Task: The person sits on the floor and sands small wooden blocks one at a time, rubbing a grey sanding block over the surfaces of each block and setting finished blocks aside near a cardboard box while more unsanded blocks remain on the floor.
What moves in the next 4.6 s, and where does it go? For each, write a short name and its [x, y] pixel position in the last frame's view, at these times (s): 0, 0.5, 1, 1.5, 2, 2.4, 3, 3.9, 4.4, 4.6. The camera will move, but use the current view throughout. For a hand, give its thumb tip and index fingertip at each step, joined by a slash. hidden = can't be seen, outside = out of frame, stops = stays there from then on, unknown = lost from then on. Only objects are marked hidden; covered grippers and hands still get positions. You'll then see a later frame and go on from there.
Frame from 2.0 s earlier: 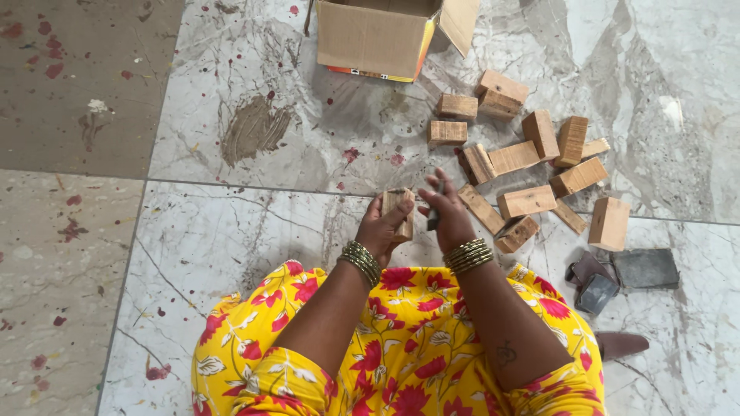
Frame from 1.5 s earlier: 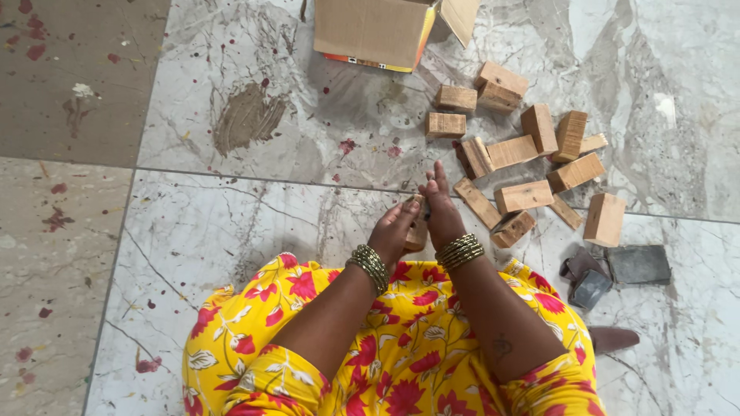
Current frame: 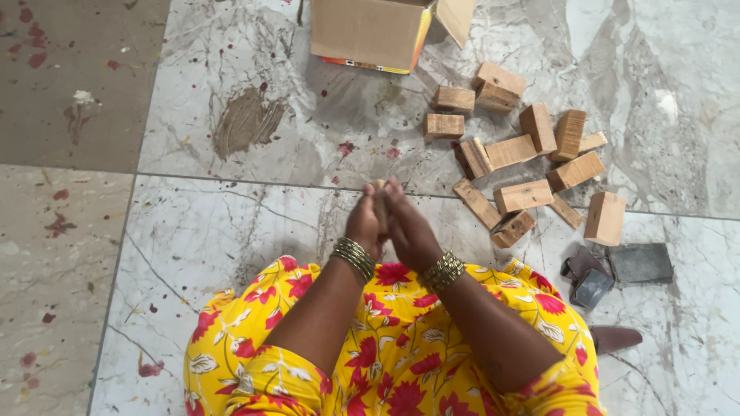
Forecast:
small wooden block with a slot: [380, 208] [382, 207] [389, 208] [387, 209] [384, 203] [402, 211] [385, 198] [388, 199] [378, 194] [375, 195]
folded grey sandpaper piece: [400, 193] [389, 198] [397, 201] [402, 198] [406, 195] [410, 193] hidden hidden [381, 203] [376, 205]
left hand: [363, 186]/[385, 189] [367, 185]/[383, 198] [374, 188]/[386, 195] [375, 185]/[385, 195] [374, 182]/[383, 191] [392, 192]/[398, 193] [377, 178]/[384, 181] [371, 179]/[385, 188] [360, 175]/[379, 192] [353, 172]/[372, 185]
right hand: [394, 214]/[387, 182] [404, 220]/[387, 182] [400, 218]/[396, 179] [401, 213]/[398, 175] [399, 216]/[392, 194] [415, 215]/[411, 175] [407, 237]/[400, 197] [407, 226]/[401, 191] [407, 235]/[388, 197] [404, 241]/[393, 206]

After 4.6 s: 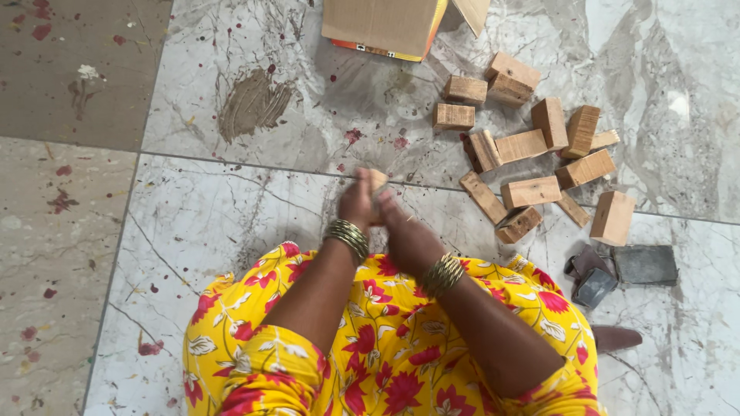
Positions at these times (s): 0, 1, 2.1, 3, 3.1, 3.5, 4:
small wooden block with a slot: [377, 191] [370, 177] [386, 181] [368, 177] stops
folded grey sandpaper piece: [378, 201] [419, 189] [390, 196] [368, 195] stops
left hand: [356, 167]/[375, 181] [356, 156]/[365, 158] [367, 165]/[377, 157] [364, 159]/[359, 164] [363, 160]/[356, 165] [358, 156]/[357, 162] [359, 156]/[363, 160]
right hand: [404, 239]/[395, 203] [434, 218]/[418, 177] [416, 211]/[395, 181] [400, 224]/[376, 193] [399, 219]/[372, 194] stops

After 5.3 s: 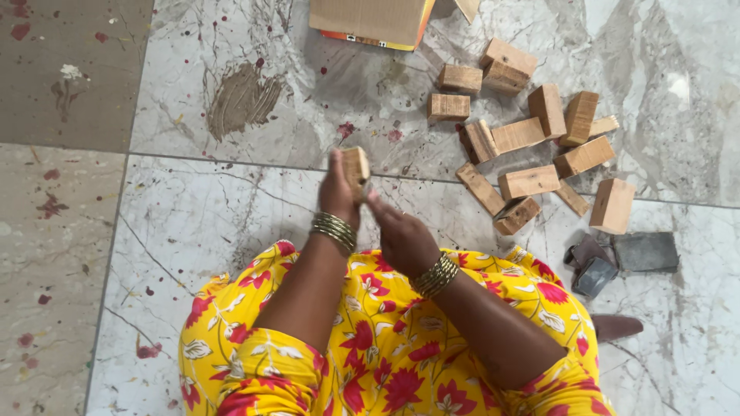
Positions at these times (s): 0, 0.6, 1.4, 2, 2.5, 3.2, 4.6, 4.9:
small wooden block with a slot: [355, 173] [380, 181] [392, 194] [392, 193] [388, 194] [382, 188] [378, 190] [387, 194]
folded grey sandpaper piece: [367, 192] [394, 194] [394, 203] [398, 206] [393, 204] [415, 202] [406, 214] [398, 207]
left hand: [336, 153]/[359, 157] [359, 154]/[382, 164] [383, 164]/[399, 178] [377, 163]/[392, 178] [381, 167]/[392, 182] [366, 164]/[381, 178] [361, 167]/[376, 176] [368, 166]/[384, 172]
right hand: [392, 223]/[373, 193] [399, 198]/[398, 192] [403, 210]/[405, 204] [405, 211]/[401, 207] [400, 209]/[397, 205] [417, 205]/[418, 203] [412, 214]/[412, 217] [406, 211]/[403, 205]

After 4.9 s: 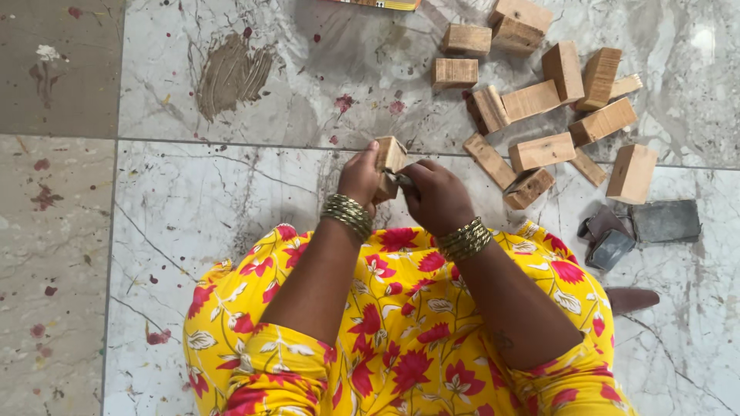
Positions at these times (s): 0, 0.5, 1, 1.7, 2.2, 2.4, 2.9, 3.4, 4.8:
small wooden block with a slot: [388, 166] [361, 157] [384, 164] [403, 177] [406, 173] [392, 160] [390, 166] [394, 166] [366, 143]
folded grey sandpaper piece: [400, 180] [366, 190] [400, 162] [413, 161] [412, 136] [426, 139] [403, 157] [406, 161] [376, 167]
left hand: [368, 138]/[385, 144] [352, 135]/[359, 133] [375, 147]/[371, 131] [396, 152]/[381, 135] [414, 161]/[403, 150] [397, 151]/[391, 135] [380, 149]/[387, 140] [382, 153]/[382, 135] [353, 137]/[355, 121]
right hand: [409, 183]/[405, 177] [393, 223]/[373, 183] [406, 177]/[403, 137] [421, 163]/[414, 138] [427, 149]/[420, 128] [421, 150]/[420, 134] [408, 178]/[393, 147] [412, 181]/[403, 144] [398, 196]/[380, 158]

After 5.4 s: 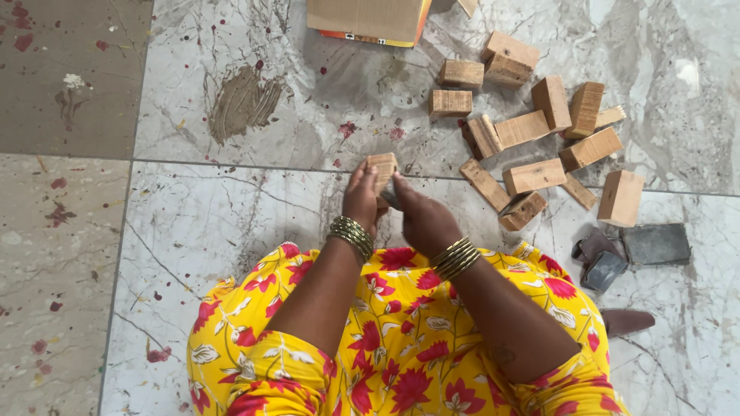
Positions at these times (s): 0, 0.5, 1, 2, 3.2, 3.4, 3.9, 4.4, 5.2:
small wooden block with a slot: [382, 176] [385, 181] [381, 187] [385, 193] [362, 172] [379, 181] [374, 180] [369, 174] [386, 182]
folded grey sandpaper piece: [391, 199] [393, 181] [389, 177] [393, 187] [385, 185] [384, 185] [376, 185] [368, 184] [407, 163]
left hand: [370, 168]/[374, 158] [377, 171]/[375, 157] [371, 170]/[379, 164] [372, 170]/[380, 167] [348, 162]/[353, 159] [363, 167]/[369, 166] [362, 166]/[370, 165] [354, 165]/[361, 162] [385, 169]/[382, 161]
right hand: [409, 210]/[395, 173] [420, 197]/[403, 166] [410, 205]/[390, 166] [409, 204]/[395, 164] [395, 220]/[377, 182] [405, 202]/[387, 165] [397, 198]/[381, 163] [396, 203]/[378, 166] [413, 178]/[405, 139]

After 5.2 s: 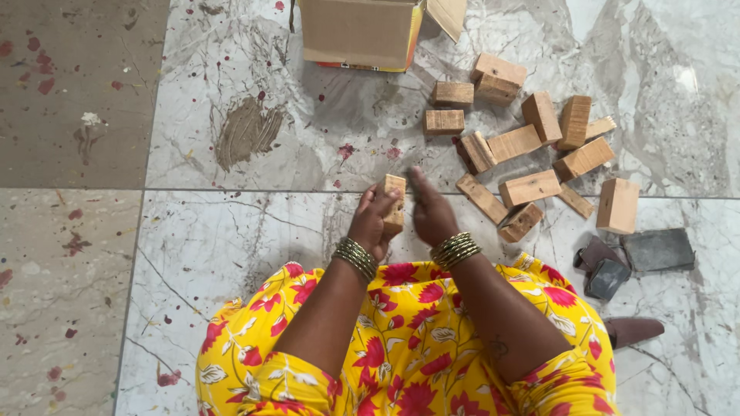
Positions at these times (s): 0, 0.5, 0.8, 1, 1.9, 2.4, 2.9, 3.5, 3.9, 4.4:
small wooden block with a slot: [393, 203] [377, 189] [381, 193] [369, 189] [376, 197] [377, 196] [359, 189] [394, 188] [387, 189] [276, 172]
folded grey sandpaper piece: [413, 185] [397, 201] [391, 202] [394, 194] [395, 204] [402, 205] [399, 205] [407, 190] [397, 195] [306, 195]
left hand: [391, 191]/[388, 183] [364, 178]/[370, 171] [368, 179]/[376, 173] [355, 175]/[365, 170] [363, 180]/[373, 177] [362, 176]/[376, 175] [350, 175]/[350, 173] [369, 174]/[374, 170] [373, 176]/[375, 176] [281, 184]/[254, 163]
right hand: [419, 199]/[410, 162] [406, 209]/[396, 194] [409, 207]/[395, 194] [412, 204]/[399, 191] [408, 205]/[401, 196] [409, 206]/[402, 197] [411, 211]/[399, 192] [414, 207]/[411, 176] [399, 218]/[403, 181] [304, 199]/[298, 176]

